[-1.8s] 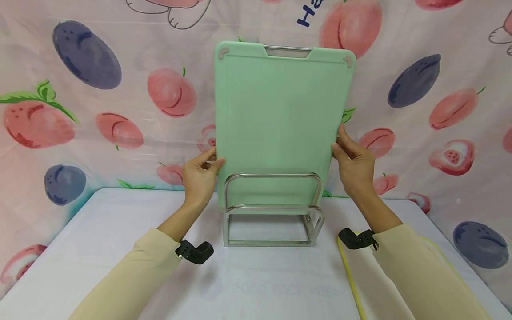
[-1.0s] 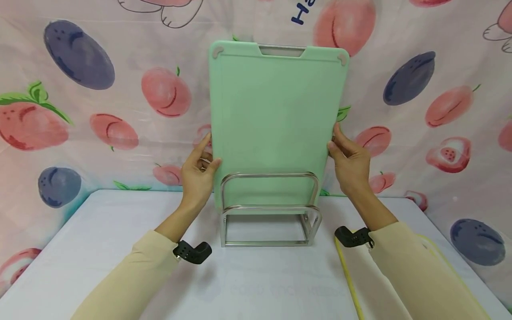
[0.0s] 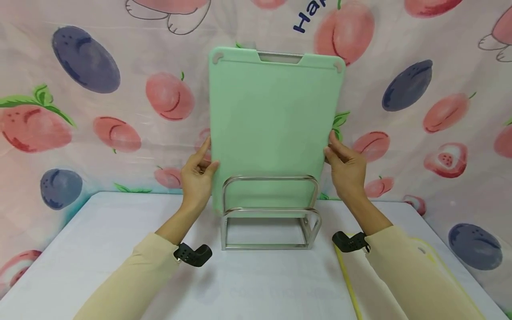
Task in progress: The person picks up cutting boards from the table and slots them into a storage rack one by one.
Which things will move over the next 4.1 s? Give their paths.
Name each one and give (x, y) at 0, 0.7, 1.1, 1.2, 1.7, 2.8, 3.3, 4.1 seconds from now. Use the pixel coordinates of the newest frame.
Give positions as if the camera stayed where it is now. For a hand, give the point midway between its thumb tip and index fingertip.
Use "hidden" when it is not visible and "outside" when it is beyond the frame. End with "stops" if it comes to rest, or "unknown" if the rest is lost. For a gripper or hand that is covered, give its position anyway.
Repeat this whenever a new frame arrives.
left hand: (216, 150) (218, 149) (219, 151) (218, 152) (216, 168) (273, 240) (309, 259) (348, 271)
right hand: (329, 142) (331, 141) (332, 144) (332, 147) (335, 159) (393, 219) (407, 244) (416, 252)

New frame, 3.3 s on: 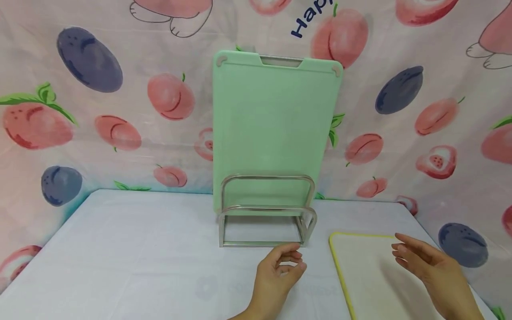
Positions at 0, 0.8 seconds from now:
left hand: (304, 255) (341, 267)
right hand: (398, 241) (407, 250)

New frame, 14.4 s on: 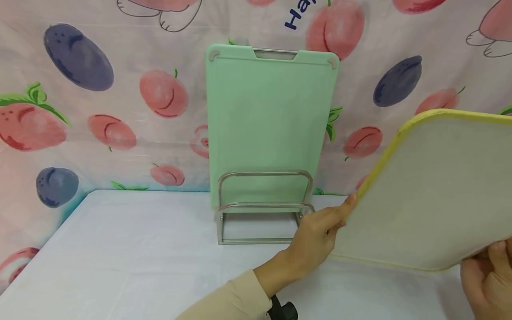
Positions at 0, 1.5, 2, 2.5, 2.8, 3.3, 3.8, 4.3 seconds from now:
white cutting board with yellow rim: (430, 196) (414, 164) (398, 162) (399, 164) (395, 162) (387, 160) (377, 158) (375, 157)
right hand: (499, 239) (462, 196) (445, 193) (446, 193) (444, 195) (437, 193) (428, 191) (424, 189)

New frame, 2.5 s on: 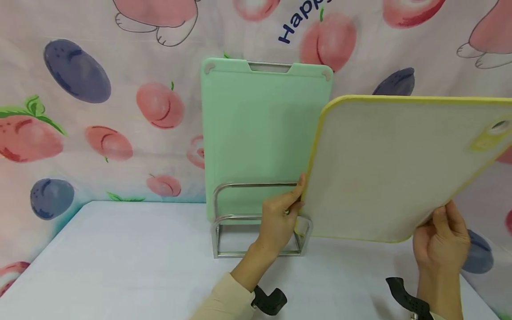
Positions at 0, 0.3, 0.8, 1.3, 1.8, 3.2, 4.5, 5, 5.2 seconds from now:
white cutting board with yellow rim: (394, 173) (391, 171) (382, 169) (373, 167) (370, 167) (360, 165) (353, 164) (350, 164) (347, 162)
left hand: (306, 190) (303, 192) (299, 190) (291, 188) (288, 188) (280, 187) (274, 186) (270, 187) (269, 185)
right hand: (444, 203) (442, 204) (434, 203) (426, 200) (421, 199) (410, 199) (403, 196) (399, 197) (398, 197)

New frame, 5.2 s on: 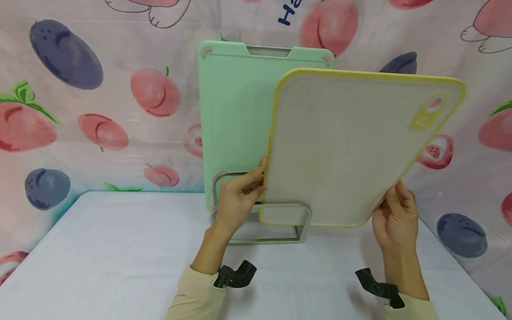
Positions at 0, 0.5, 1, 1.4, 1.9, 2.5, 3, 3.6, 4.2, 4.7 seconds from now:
white cutting board with yellow rim: (347, 151) (343, 151) (335, 150) (330, 150) (324, 150) (317, 151) (313, 151) (307, 151) (299, 151) (295, 150)
left hand: (268, 175) (264, 175) (257, 174) (254, 173) (248, 173) (242, 173) (238, 174) (234, 174) (227, 174) (223, 173)
right hand: (397, 185) (392, 185) (386, 184) (383, 183) (378, 183) (371, 184) (368, 185) (364, 185) (356, 184) (352, 184)

